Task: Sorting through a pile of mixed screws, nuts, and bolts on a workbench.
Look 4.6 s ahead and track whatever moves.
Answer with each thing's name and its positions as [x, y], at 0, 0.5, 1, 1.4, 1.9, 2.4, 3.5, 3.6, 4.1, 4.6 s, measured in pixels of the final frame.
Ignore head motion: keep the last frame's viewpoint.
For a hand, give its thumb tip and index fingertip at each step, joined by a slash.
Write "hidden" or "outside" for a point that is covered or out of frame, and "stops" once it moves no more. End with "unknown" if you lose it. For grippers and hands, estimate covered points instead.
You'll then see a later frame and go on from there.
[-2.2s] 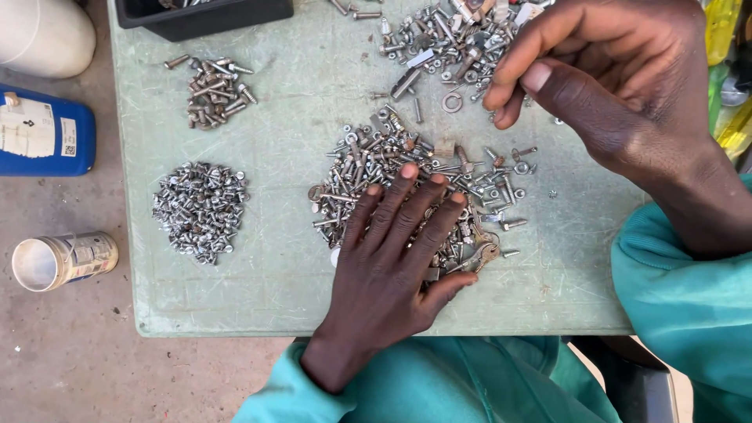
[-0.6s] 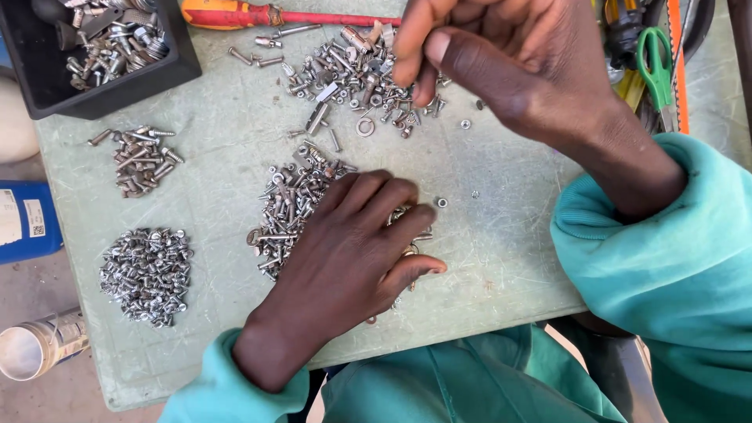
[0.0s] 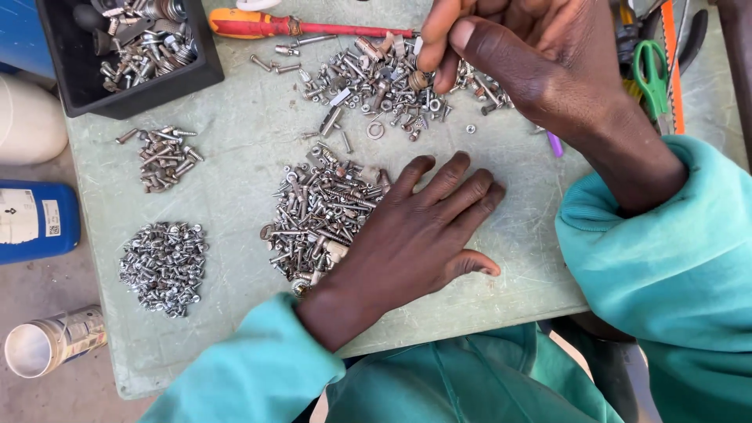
left hand: [496, 272]/[492, 189] [433, 195]/[419, 153] [418, 148]/[407, 123] [399, 135]/[418, 112] [402, 133]/[410, 108] [393, 120]/[392, 115] [348, 100]/[361, 84] [348, 97]/[358, 85] [354, 112]/[364, 93] [397, 148]/[365, 132]
right hand: [448, 25]/[429, 38] [461, 31]/[431, 48] [451, 123]/[450, 103] [450, 105]/[449, 96] [444, 61]/[446, 57] [429, 122]/[427, 111] [410, 123]/[398, 109] [408, 125]/[396, 108] [405, 120]/[402, 116] [430, 86]/[438, 90]

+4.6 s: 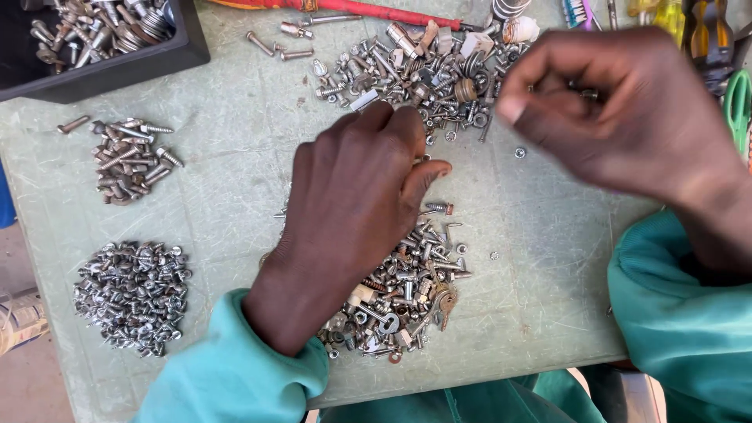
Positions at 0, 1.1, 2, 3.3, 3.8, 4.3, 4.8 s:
left hand: [441, 170]/[404, 149] [417, 132]/[413, 136] [492, 151]/[482, 139] [341, 153]/[400, 133] [364, 154]/[413, 119] [364, 159]/[414, 120] [409, 138]/[410, 127]
right hand: [499, 102]/[510, 109] [500, 134]/[471, 128] [508, 96]/[461, 147] [492, 75]/[469, 105] [501, 120]/[466, 106] stops

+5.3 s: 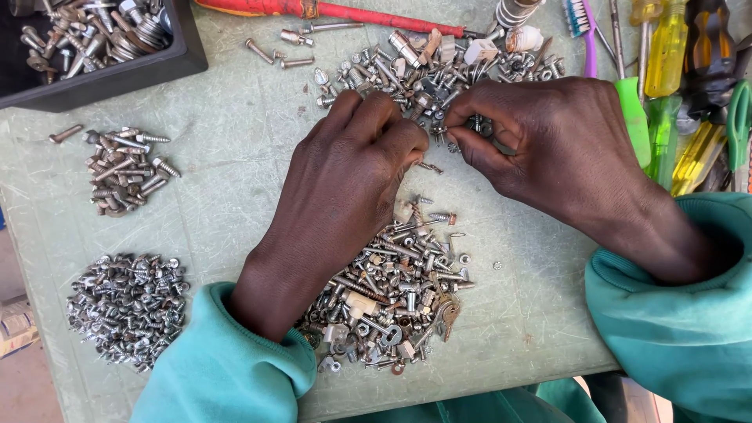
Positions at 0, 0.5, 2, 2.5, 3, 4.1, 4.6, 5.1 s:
handful of small silver screws: hidden [535, 128] [513, 157] hidden hidden hidden hidden hidden
left hand: [409, 156]/[412, 153] [406, 157]/[411, 157] [455, 143]/[483, 125] [431, 161]/[433, 148] [439, 149]/[432, 143] [439, 139]/[448, 135] [477, 146]/[473, 125] [463, 144]/[456, 146]
right hand: [459, 128]/[453, 124] [562, 129]/[543, 113] [508, 102]/[471, 159] [537, 125]/[492, 131] [480, 147]/[476, 130] [495, 132]/[488, 118] [499, 133]/[464, 145] [486, 141]/[466, 128]

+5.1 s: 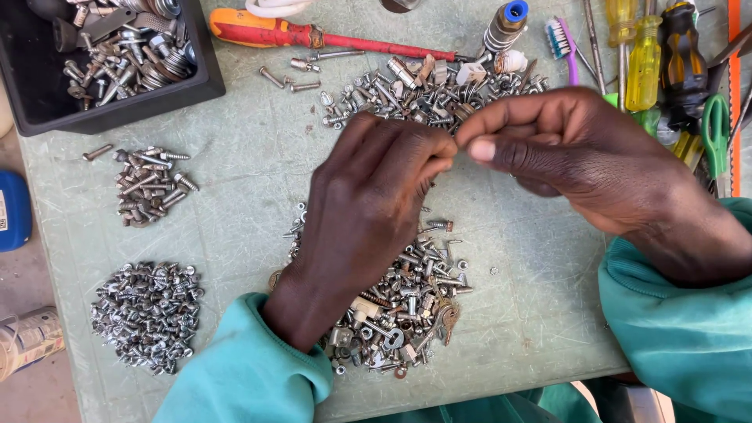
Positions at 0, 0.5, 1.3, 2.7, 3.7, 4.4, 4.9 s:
handful of small silver screws: hidden hidden hidden hidden [520, 125] [467, 182] [443, 206]
left hand: [449, 154]/[442, 156] [420, 136]/[418, 141] [417, 152]/[410, 151] [449, 173]/[456, 173] [398, 129]/[460, 149] [385, 155]/[460, 162] [382, 151]/[465, 151]
right hand: [473, 152]/[456, 141] [455, 185]/[452, 163] [454, 171]/[448, 164] [458, 176]/[456, 155] [543, 66]/[507, 111] [483, 196]/[422, 214] [514, 195]/[505, 209]

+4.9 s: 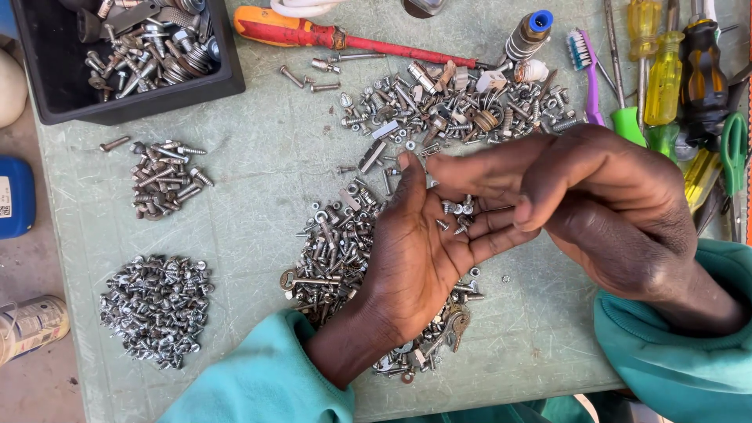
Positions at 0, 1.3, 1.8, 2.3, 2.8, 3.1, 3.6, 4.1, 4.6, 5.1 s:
long metal sleeve: [371, 156] [371, 156] [371, 156] [371, 156] [371, 156] [371, 156] [371, 156] [371, 156] [337, 185] hidden
left hand: [403, 156]/[484, 158] outside outside outside [328, 379]/[328, 358] outside/[280, 351] [432, 388]/[345, 285] [303, 231]/[321, 192] [324, 197]/[335, 185] [306, 201]/[352, 154]

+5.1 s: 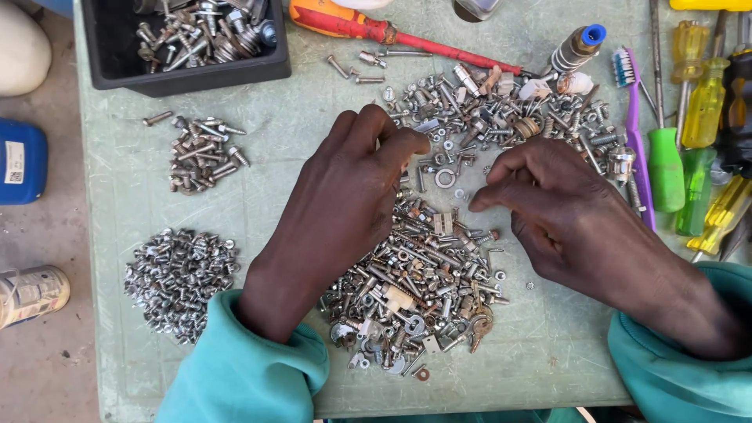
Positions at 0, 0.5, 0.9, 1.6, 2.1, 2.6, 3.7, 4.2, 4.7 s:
left hand: [373, 187]/[427, 146] [381, 190]/[438, 149] [392, 187]/[452, 145] [376, 153]/[410, 117] [403, 157]/[431, 125] [457, 155]/[444, 135] [453, 152]/[455, 136] [434, 122]/[431, 117] [449, 140]/[444, 127]
right hand: [532, 205]/[472, 193] [530, 182]/[485, 157] [540, 187]/[482, 169] [511, 166]/[467, 151] [541, 162]/[477, 133] [563, 146]/[506, 96] [525, 121]/[503, 111] [493, 124]/[500, 122] [559, 117]/[538, 125]

